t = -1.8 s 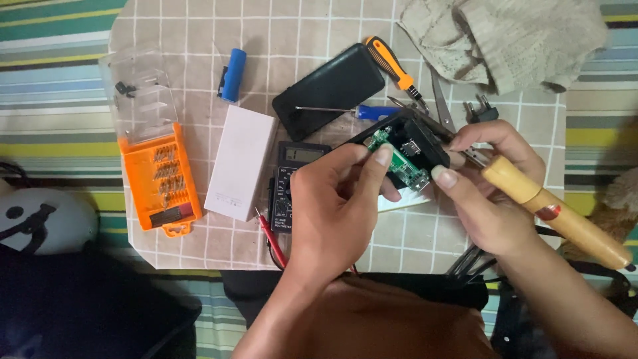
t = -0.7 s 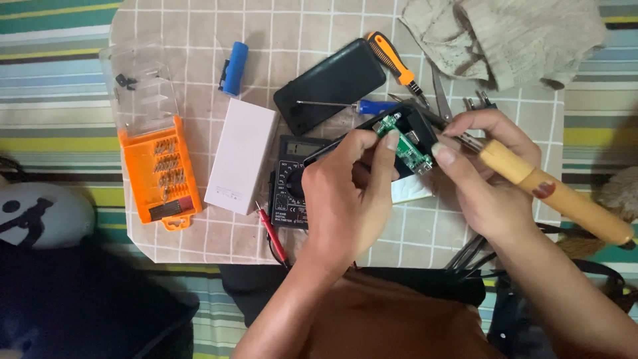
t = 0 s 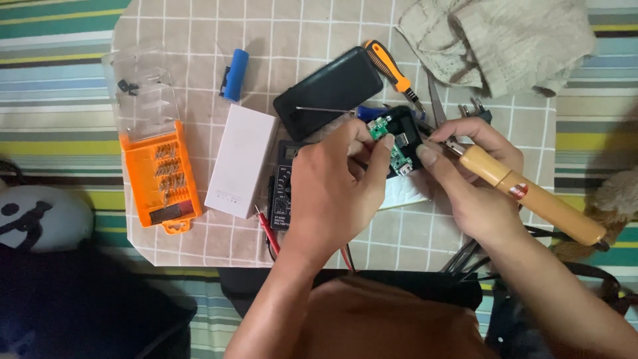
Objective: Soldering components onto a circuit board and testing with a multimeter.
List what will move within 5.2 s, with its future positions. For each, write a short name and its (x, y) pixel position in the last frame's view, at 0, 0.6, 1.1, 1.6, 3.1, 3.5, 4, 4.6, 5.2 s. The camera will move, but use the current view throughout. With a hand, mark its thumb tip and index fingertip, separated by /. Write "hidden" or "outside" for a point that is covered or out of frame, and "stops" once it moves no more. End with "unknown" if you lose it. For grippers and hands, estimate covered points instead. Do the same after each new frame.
green circuit board: (391, 147) (373, 153) (378, 157) (379, 158) (383, 160) (392, 169) (400, 166) (401, 162) (400, 158)
black power bank casing shell: (369, 152) (365, 155) (353, 154) (349, 159) (345, 167) (352, 160) (364, 157) (379, 170) (377, 173)
wooden-handled soldering iron: (488, 168) (484, 163) (482, 165) (481, 172) (475, 183) (480, 211) (496, 205) (502, 177) (504, 172)
left hand: (388, 139)/(367, 166) (363, 147)/(354, 169) (369, 150)/(362, 176) (371, 149)/(360, 176) (376, 150)/(363, 178) (378, 163)/(370, 187) (393, 173)/(384, 171) (390, 166)/(393, 173) (423, 179)/(389, 153)
right hand: (423, 148)/(433, 143) (422, 145)/(430, 141) (420, 148)/(428, 142) (416, 156)/(426, 149) (410, 169)/(424, 159) (404, 201)/(431, 177) (423, 180)/(452, 169) (427, 152)/(447, 149) (428, 151)/(449, 142)

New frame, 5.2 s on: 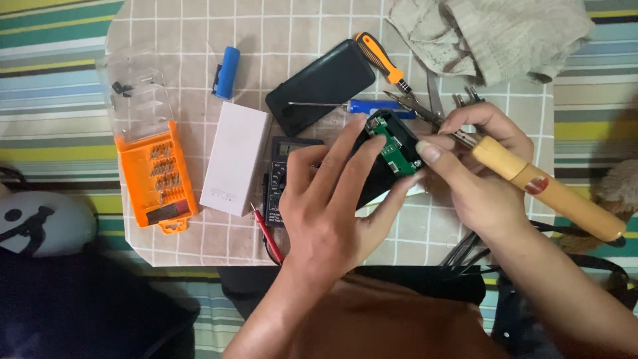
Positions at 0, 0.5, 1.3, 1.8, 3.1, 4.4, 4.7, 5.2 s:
green circuit board: (392, 148) (390, 146) (391, 155) (412, 147) (367, 130) hidden hidden hidden
black power bank casing shell: (371, 165) (371, 162) (385, 202) (416, 193) (367, 181) (355, 173) (359, 181) (368, 187)
wooden-handled soldering iron: (500, 160) (496, 160) (492, 178) (515, 145) (458, 146) (469, 174) (468, 170) (473, 174)
left hand: (417, 169)/(380, 143) (416, 172)/(366, 116) (397, 165)/(391, 158) (408, 142)/(410, 150) (361, 133)/(364, 112) (353, 172)/(358, 161) (351, 192)/(356, 183) (383, 169)/(370, 154)
right hand: (423, 141)/(444, 132) (422, 149)/(441, 130) (417, 151)/(433, 143) (429, 136)/(451, 121) (383, 127)/(403, 100) (381, 188)/(404, 148) (390, 193)/(414, 158) (392, 169)/(413, 149)

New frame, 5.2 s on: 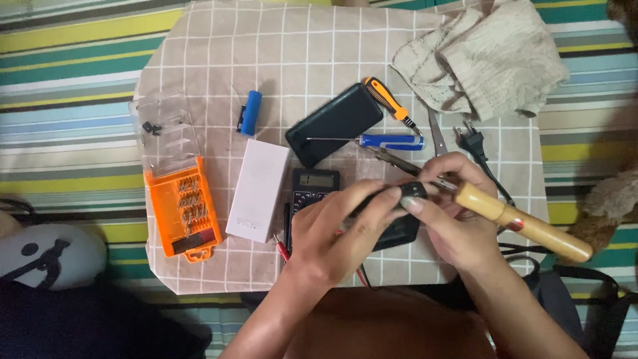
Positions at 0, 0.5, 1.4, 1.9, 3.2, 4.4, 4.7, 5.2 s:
green circuit board: hidden (385, 186) (369, 194) (382, 193) (368, 211) (388, 183) (406, 199) (404, 195)
black power bank casing shell: (389, 216) (390, 216) (383, 230) (398, 235) (372, 256) (396, 222) (399, 239) (387, 234)
wooden-handled soldering iron: (478, 202) (464, 207) (445, 210) (474, 221) (483, 283) (516, 272) (528, 211) (523, 196)
left hand: (403, 202)/(395, 191) (369, 193)/(373, 175) (377, 196)/(365, 176) (397, 201)/(375, 166) (356, 210)/(362, 198) (401, 215)/(371, 159) (425, 222)/(391, 173) (391, 289)/(400, 189)
right hand: (407, 200)/(424, 181) (413, 168)/(416, 159) (395, 174)/(392, 175) (448, 186)/(415, 166) (459, 255)/(448, 241) (491, 238)/(477, 229) (504, 177)/(466, 182) (513, 166)/(476, 179)

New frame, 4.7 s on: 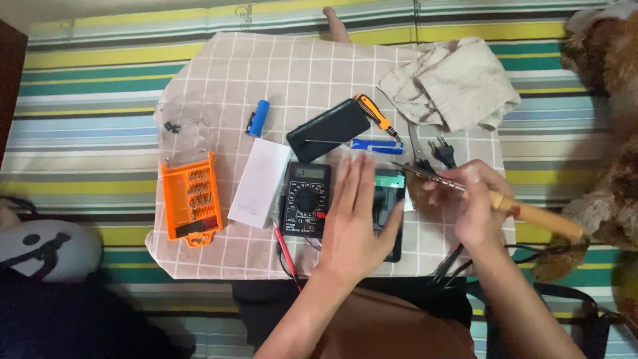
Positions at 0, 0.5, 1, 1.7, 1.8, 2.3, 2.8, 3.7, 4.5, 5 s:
green circuit board: (387, 181) (387, 180) (385, 185) (324, 95) (324, 94) (330, 95) (336, 92) stops
black power bank casing shell: (381, 215) (372, 215) (385, 222) (336, 129) (335, 127) (337, 129) (343, 125) stops
wooden-handled soldering iron: (490, 198) (487, 188) (481, 75) (427, 92) (425, 95) (423, 101) (422, 100) (422, 98) (421, 95) (418, 95)
left hand: (404, 202)/(374, 157) (374, 267)/(382, 175) (395, 287)/(406, 172) (343, 183)/(330, 71) (338, 180)/(328, 81) (333, 174)/(325, 68) (334, 168)/(313, 57) (337, 170)/(310, 58) (339, 171)/(320, 63) (344, 174)/(328, 81)
right hand: (469, 168)/(440, 178) (477, 163)/(449, 176) (476, 38)/(440, 61) (380, 76)/(381, 77) (374, 81)/(377, 89) (373, 94)/(374, 98) (367, 98)/(373, 100) (368, 101)/(376, 106) (367, 96)/(373, 103) (363, 95)/(368, 101)

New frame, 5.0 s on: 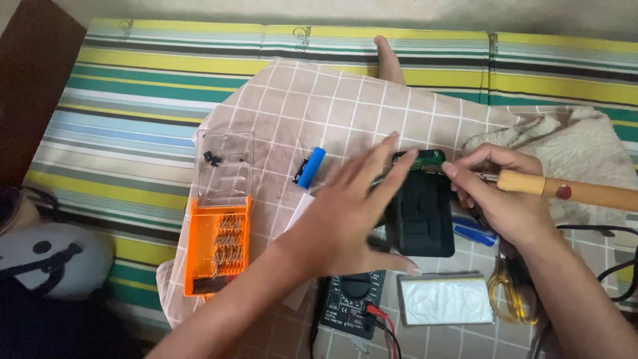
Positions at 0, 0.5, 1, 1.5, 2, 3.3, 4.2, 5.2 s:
wooden-handled soldering iron: (525, 182) (522, 181) (526, 184) (526, 183) (530, 184) (547, 184) (546, 183) (537, 178)
orange screwdriver bit case with clear lid: (218, 244) (222, 228) (257, 177) (257, 148) (262, 139) stops
left hand: (418, 275)/(416, 154) (253, 231)/(179, 197) (289, 187)/(244, 130) (264, 175)/(277, 104) (410, 226)/(399, 126) (427, 278)/(434, 134) (427, 280)/(429, 128) (419, 278)/(414, 121)
right hand: (446, 166)/(451, 174) (445, 165)/(452, 173) (444, 166)/(452, 176) (444, 168)/(451, 175) (445, 168)/(454, 179) (455, 169)/(478, 179) (459, 163)/(483, 180) (458, 162)/(484, 183)

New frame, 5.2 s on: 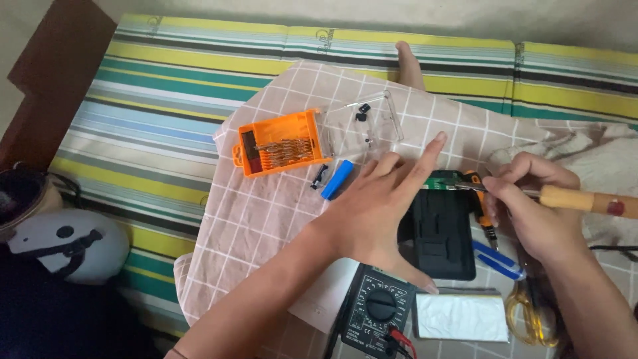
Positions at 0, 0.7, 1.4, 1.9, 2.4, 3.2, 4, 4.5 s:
wooden-handled soldering iron: (566, 197) (577, 204) (576, 202) (577, 201) (581, 199) (576, 205) stops
left hand: (437, 293)/(442, 134) (432, 290)/(446, 175) (434, 290)/(451, 183) (434, 288)/(451, 185) (434, 289)/(448, 186) (435, 289)/(449, 184) (434, 289)/(446, 182) (437, 284)/(441, 166)
right hand: (482, 175)/(508, 199) (496, 175)/(524, 198) (497, 176)/(525, 196) (498, 176)/(528, 195) (507, 164)/(530, 187) (501, 169)/(519, 192) (498, 167)/(516, 189) (497, 174)/(517, 196)

